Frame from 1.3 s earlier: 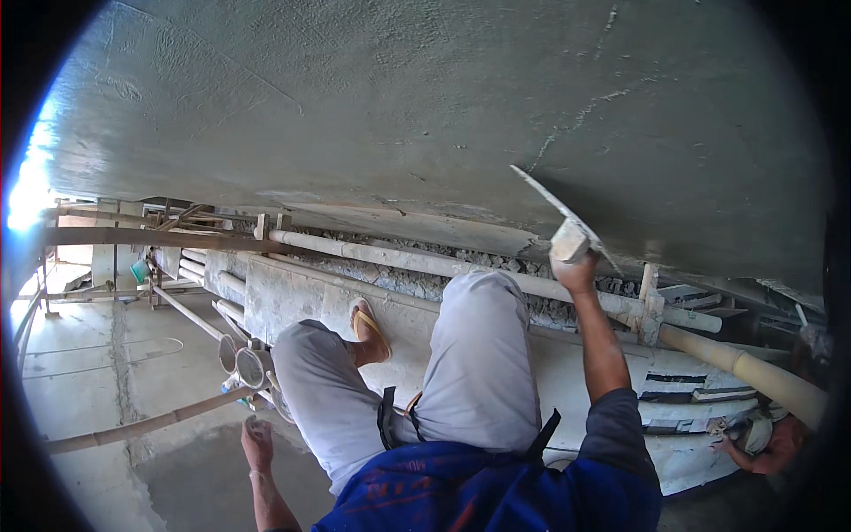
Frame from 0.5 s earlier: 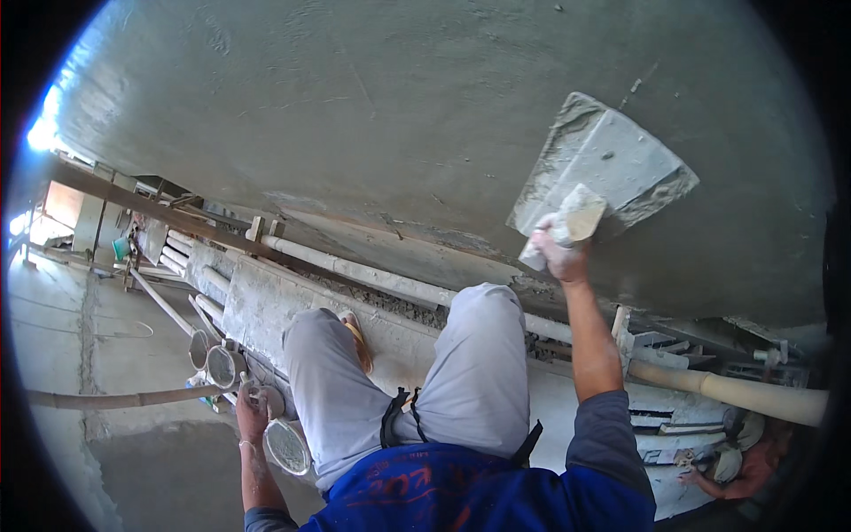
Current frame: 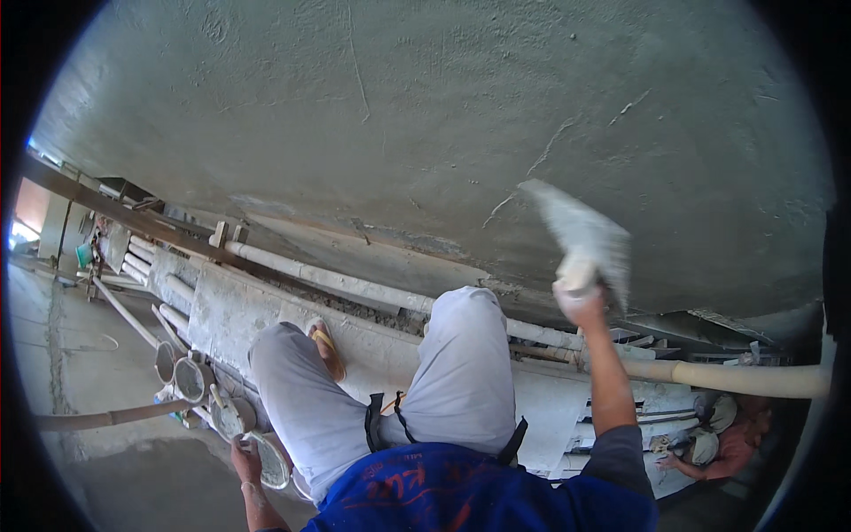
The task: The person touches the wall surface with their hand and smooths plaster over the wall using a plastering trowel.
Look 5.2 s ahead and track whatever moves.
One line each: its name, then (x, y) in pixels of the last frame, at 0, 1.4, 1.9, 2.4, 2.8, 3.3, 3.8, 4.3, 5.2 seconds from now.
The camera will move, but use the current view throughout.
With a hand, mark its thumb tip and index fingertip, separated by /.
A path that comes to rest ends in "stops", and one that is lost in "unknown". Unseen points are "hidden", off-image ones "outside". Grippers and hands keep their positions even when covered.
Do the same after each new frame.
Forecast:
rectangular plastering trowel with wooden handle: (582, 246) (664, 218) (606, 237) hidden (795, 256) (747, 217) (717, 219) (580, 133) (593, 184)
left hand: (253, 442)/(243, 436) (253, 427)/(242, 418) (268, 400)/(257, 390) (257, 357)/(247, 346) (248, 348)/(236, 338) (232, 369)/(220, 360) (233, 362)/(220, 351) (218, 327)/(207, 316) (241, 366)/(227, 357)
right hand: (565, 285)/(572, 277) (630, 250)/(636, 243) (599, 264)/(607, 260) unknown

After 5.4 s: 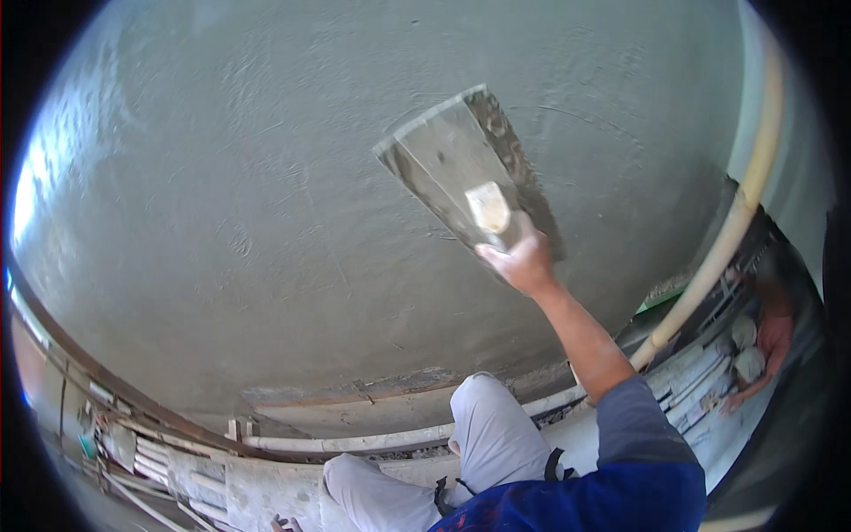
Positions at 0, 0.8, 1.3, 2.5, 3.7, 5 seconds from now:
rectangular plastering trowel with wooden handle: (476, 188) (570, 151) (626, 163) (607, 102) (312, 209) (158, 213)
left hand: (295, 518)/(279, 514) (312, 518)/(296, 513) (304, 508)/(288, 501) (310, 498)/(296, 492) (339, 404)/(324, 397) (320, 396)/(307, 391)
right hand: (488, 247)/(504, 223) (568, 177)/(582, 167) (628, 172)/(632, 167) (620, 113)/(620, 108) (336, 243)/(347, 216) (157, 243)/(162, 237)

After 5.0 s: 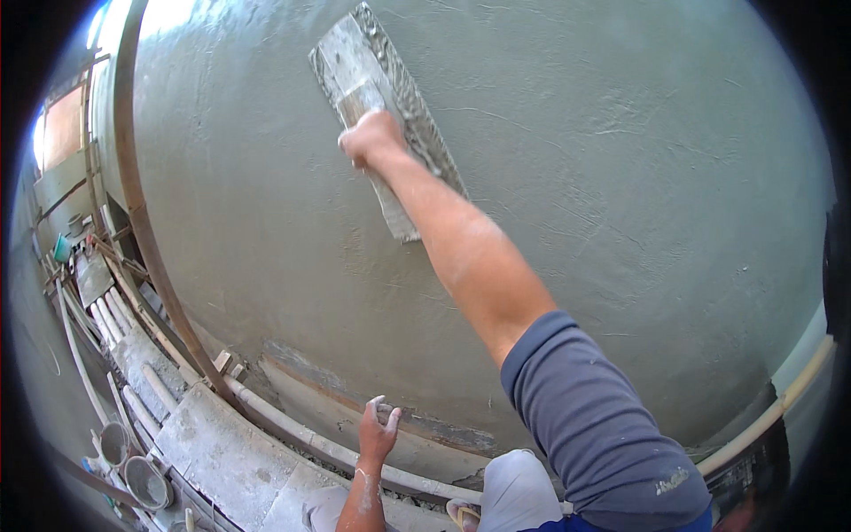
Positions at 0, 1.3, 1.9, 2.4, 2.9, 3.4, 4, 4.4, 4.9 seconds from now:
rectangular plastering trowel with wooden handle: (379, 117) (713, 141) (765, 221) (745, 276) (362, 224) (363, 207) (517, 216) (589, 232) (662, 264)
left hand: (398, 411)/(383, 399) (405, 434)/(390, 419) (405, 436)/(392, 421) (427, 428)/(412, 412) (401, 408)/(383, 393) (380, 409)/(363, 396) (396, 419)/(376, 403) (403, 433)/(384, 416) (404, 441)/(388, 423)
right hand: (353, 144)/(359, 143) (705, 106)/(701, 112) (771, 204)/(767, 208) (730, 286)/(726, 284) (331, 267)/(336, 271) (340, 239)/(346, 246) (478, 244)/(479, 255) (552, 261)/(554, 270) (634, 292)/(633, 290)

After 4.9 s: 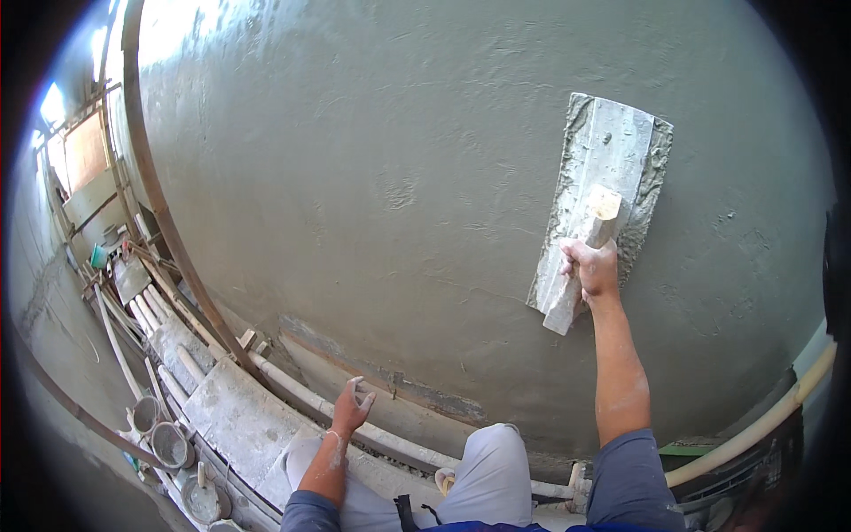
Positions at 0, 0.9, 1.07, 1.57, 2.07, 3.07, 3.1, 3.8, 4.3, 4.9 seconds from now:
rectangular plastering trowel with wooden handle: (601, 210) (743, 335) (728, 321) (594, 312) (339, 261) (485, 238) (492, 235) (501, 265) (554, 230) (303, 213)
left hand: (373, 396)/(360, 378) (338, 381)/(325, 357) (343, 374)/(331, 351) (376, 376)/(367, 368) (293, 356)/(291, 354) (295, 345)/(289, 340) (296, 345)/(290, 340) (296, 349)/(288, 343) (314, 350)/(303, 343) (293, 349)/(281, 343)
right hand: (568, 243)/(568, 240) (725, 345)/(725, 344) (716, 351)/(726, 341) (575, 344)/(582, 337) (332, 290)/(340, 283) (496, 268)/(498, 248) (501, 265)/(503, 245) (523, 312)/(531, 293) (540, 263)/(546, 259) (301, 233)/(312, 227)

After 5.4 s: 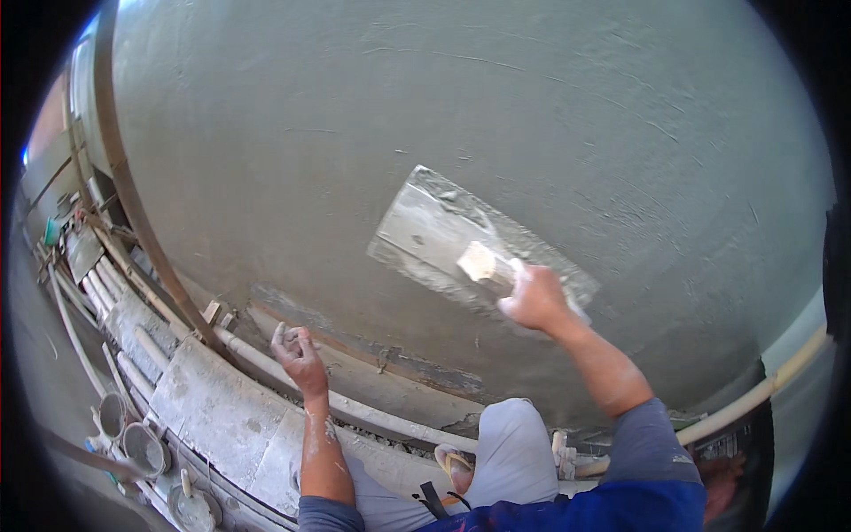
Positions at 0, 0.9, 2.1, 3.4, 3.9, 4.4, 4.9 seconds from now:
rectangular plastering trowel with wooden handle: (479, 254) (483, 228) (692, 259) (430, 102) (440, 67) (668, 111) (739, 188)
left hand: (302, 332)/(284, 324) (374, 333)/(363, 319) (697, 300)/(679, 270) (412, 379)/(396, 358) (398, 368)/(385, 346) (414, 382)/(400, 359) (364, 361)/(348, 335)
right hand: (504, 295)/(510, 268) (471, 303)/(477, 280) (664, 289)/(666, 282) (397, 152)/(414, 155) (411, 105)/(429, 102) (644, 118)/(646, 119) (730, 193)/(729, 193)

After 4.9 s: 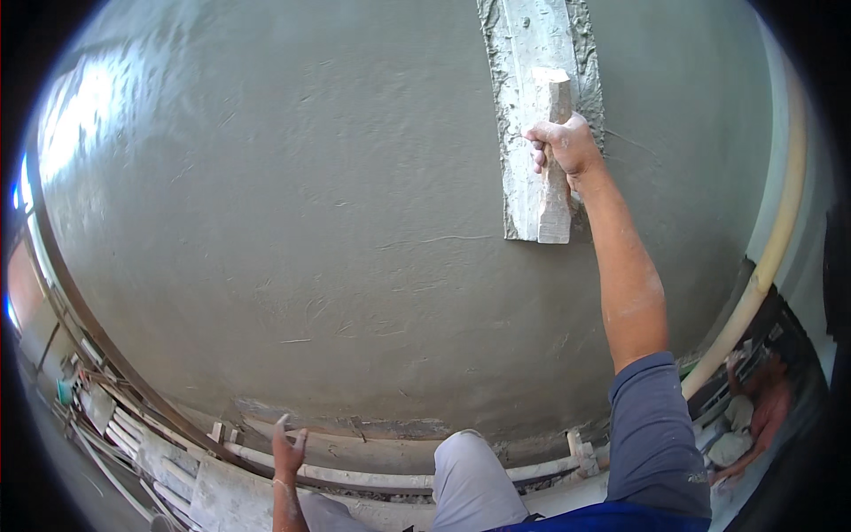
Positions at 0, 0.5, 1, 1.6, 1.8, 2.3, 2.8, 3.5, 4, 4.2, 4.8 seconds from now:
rectangular plastering trowel with wooden handle: (545, 117) (656, 157) (699, 258) (622, 189) (647, 198) (666, 201) (549, 182) (507, 264) (520, 330) (499, 271) (601, 229)
left hand: (308, 433)/(290, 415) (278, 420)/(258, 399) (279, 426)/(257, 403) (272, 432)/(250, 406) (249, 454)/(227, 432) (256, 451)/(235, 432) (308, 454)/(288, 434) (239, 477)/(218, 466) (266, 496)/(243, 485) (262, 485)/(240, 472) (261, 485)/(239, 472)
right hand: (534, 132)/(537, 132) (648, 161)/(651, 164) (700, 245)/(698, 248) (621, 208)/(621, 207) (645, 212)/(646, 212) (677, 212)/(676, 216) (572, 220)/(575, 209) (537, 297)/(539, 270) (542, 350)/(543, 333) (507, 324)/(525, 303) (594, 250)/(606, 245)

